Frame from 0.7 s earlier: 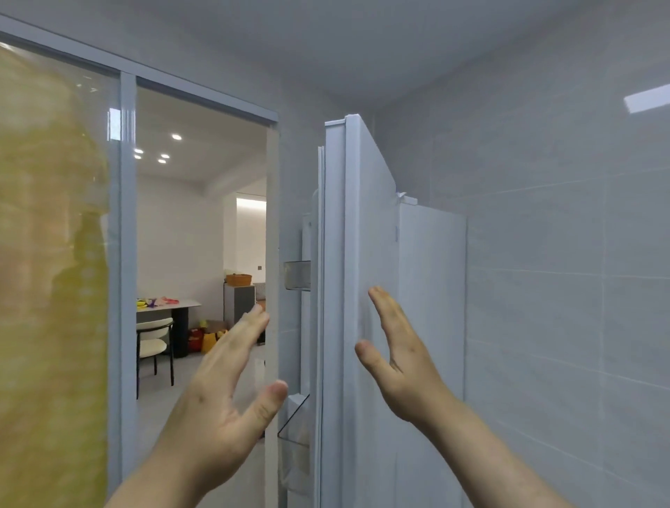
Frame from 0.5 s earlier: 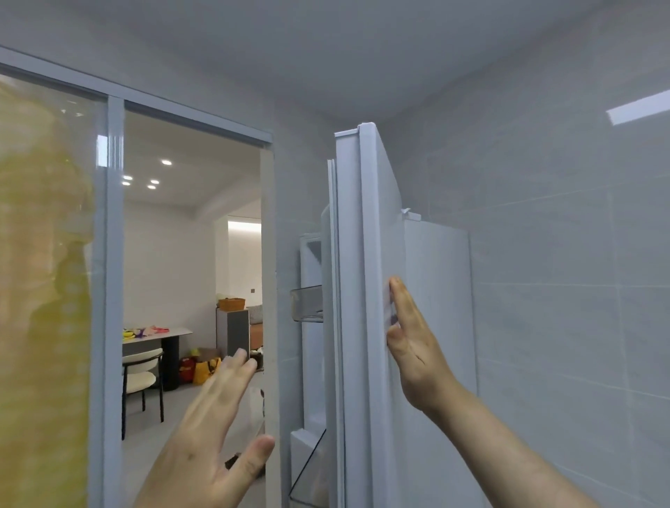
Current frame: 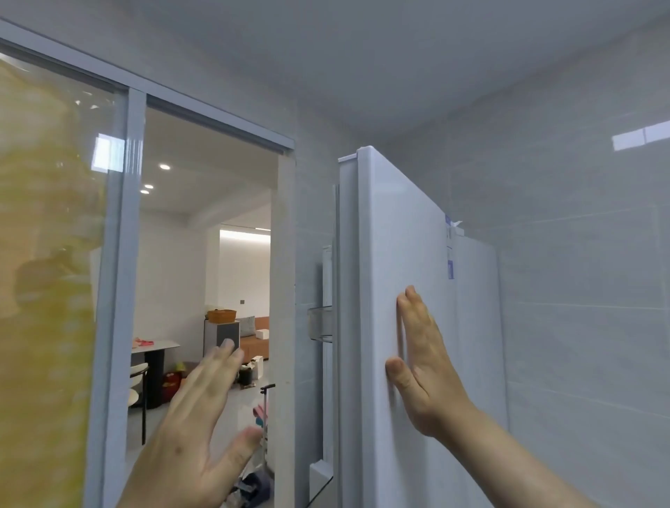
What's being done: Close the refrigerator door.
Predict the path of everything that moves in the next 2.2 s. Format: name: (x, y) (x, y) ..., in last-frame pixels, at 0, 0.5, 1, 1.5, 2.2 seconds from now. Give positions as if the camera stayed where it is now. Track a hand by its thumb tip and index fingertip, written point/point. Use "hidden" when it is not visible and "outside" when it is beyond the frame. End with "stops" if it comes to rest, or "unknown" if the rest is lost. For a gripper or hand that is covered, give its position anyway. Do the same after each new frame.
white refrigerator door: (396, 335) (306, 325) (325, 326) (337, 318) (359, 318)
left hand: (262, 422)/(243, 337) (271, 398)/(250, 331) (284, 377)/(264, 320) (288, 343)/(278, 309) (312, 333)/(311, 312)
right hand: (389, 350)/(401, 295) (310, 332)/(326, 292) (315, 324)/(324, 292) (333, 320)/(339, 291) (352, 323)/(358, 301)

